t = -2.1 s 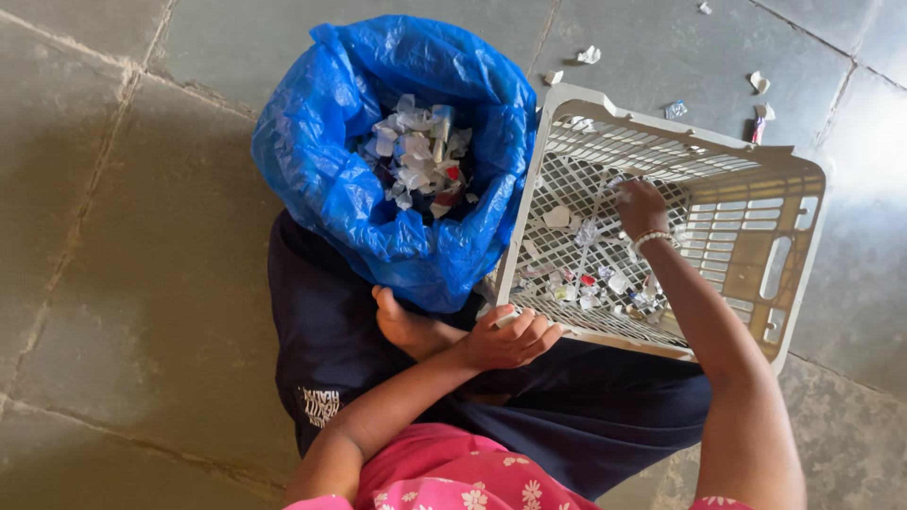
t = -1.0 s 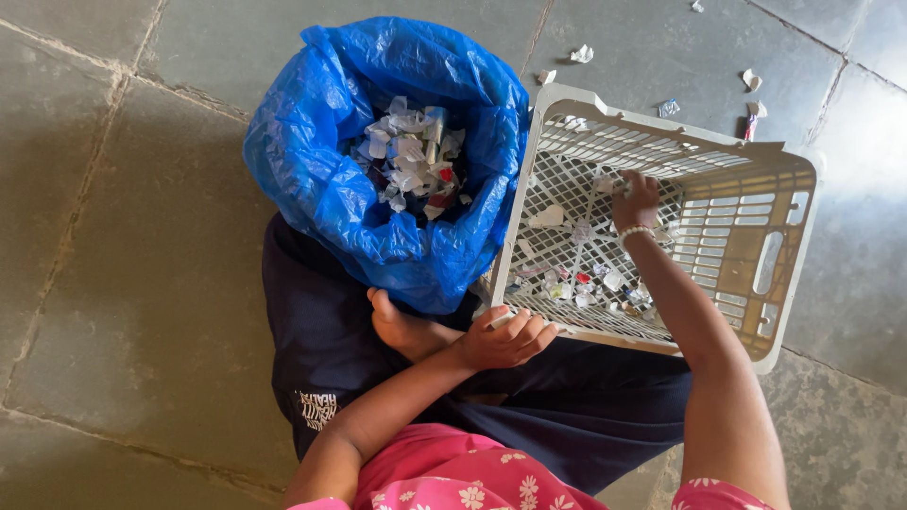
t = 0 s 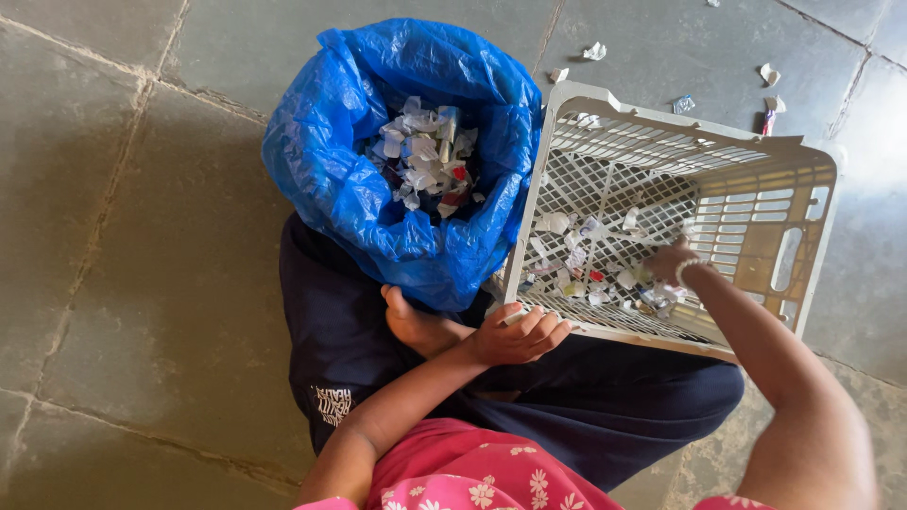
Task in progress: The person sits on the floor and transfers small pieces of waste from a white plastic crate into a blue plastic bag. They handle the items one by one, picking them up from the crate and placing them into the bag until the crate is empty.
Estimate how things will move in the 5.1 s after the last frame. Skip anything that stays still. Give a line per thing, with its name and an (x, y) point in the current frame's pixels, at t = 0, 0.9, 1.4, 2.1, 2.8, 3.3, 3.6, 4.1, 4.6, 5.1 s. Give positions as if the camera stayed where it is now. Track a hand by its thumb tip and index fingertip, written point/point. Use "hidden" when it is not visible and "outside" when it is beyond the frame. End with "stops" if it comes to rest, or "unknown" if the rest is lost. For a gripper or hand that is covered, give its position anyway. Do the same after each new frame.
white plastic crate: (673, 222) (677, 218) (672, 218) (679, 224) (682, 226) (683, 232) (679, 232) (682, 235) (688, 243) (669, 236)
handful of paper and plastic scraps: (595, 262) (545, 233) (538, 246) (568, 260) (503, 143) (418, 132) stops
large white paper scrap: (553, 222) hidden hidden hidden (546, 196) (527, 191) (523, 174) (504, 113) (455, 130) (455, 130)
right hand: (640, 265)/(657, 263) (543, 208)/(534, 203) (508, 248)/(504, 214) (590, 263)/(562, 255) (500, 163)/(495, 127) (498, 134)/(493, 90) (514, 201)/(503, 156) (519, 189)/(532, 120) (602, 254)/(609, 221) (606, 289)/(605, 280)

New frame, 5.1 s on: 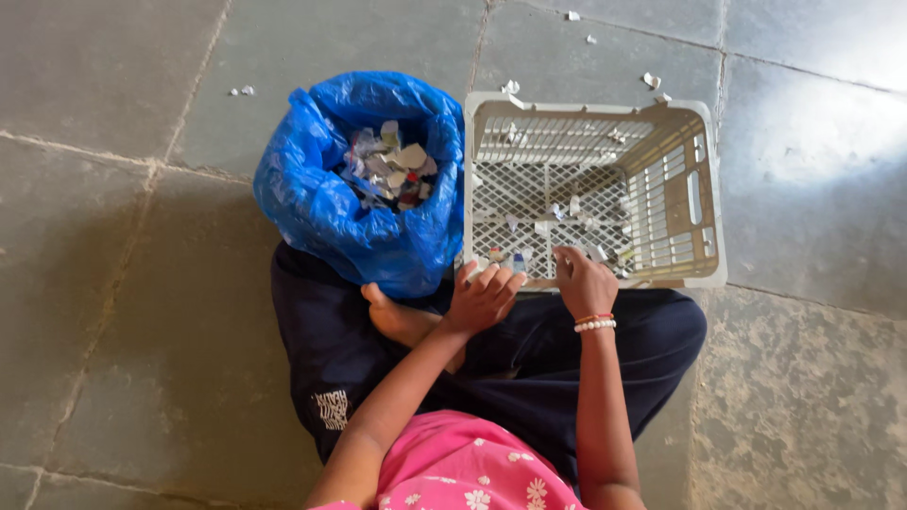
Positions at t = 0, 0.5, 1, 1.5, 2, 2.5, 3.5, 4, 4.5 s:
left hand: (514, 285)/(520, 272) (513, 288)/(520, 277) (511, 293)/(518, 283) (509, 290)/(516, 278) (503, 286)/(514, 274) (498, 276)/(512, 264) (531, 328)/(509, 305) (533, 331)/(513, 306) (535, 335)/(515, 307)
right hand: (559, 258)/(557, 251) (563, 257)/(561, 252) (562, 260)/(560, 257) (561, 253)/(559, 249) (557, 248)/(557, 246) (551, 250)/(549, 243) (522, 217)/(515, 205) (466, 197)/(470, 170) (495, 206)/(481, 202)

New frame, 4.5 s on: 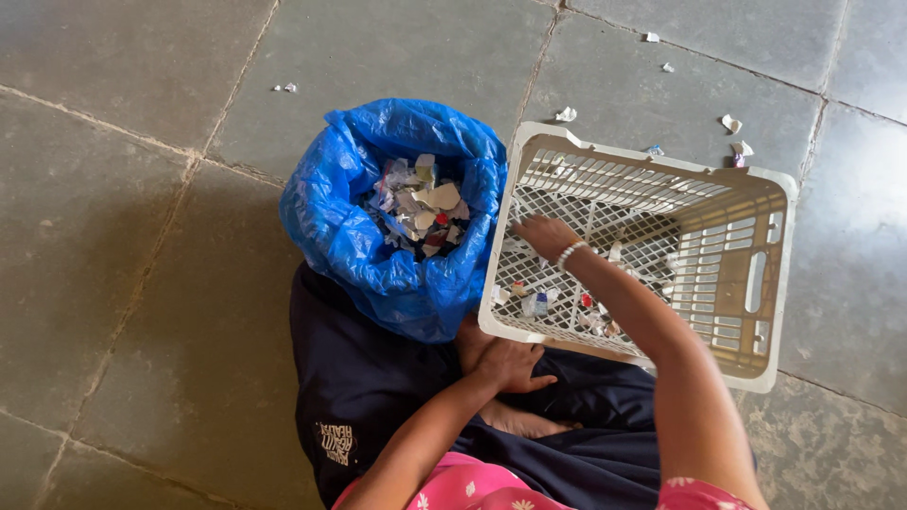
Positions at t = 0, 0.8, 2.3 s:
left hand: (553, 382)/(536, 344) (552, 376)/(548, 332) (552, 374)/(552, 329)
right hand: (532, 231)/(518, 224) (620, 311)/(616, 310) (606, 332)/(597, 325)

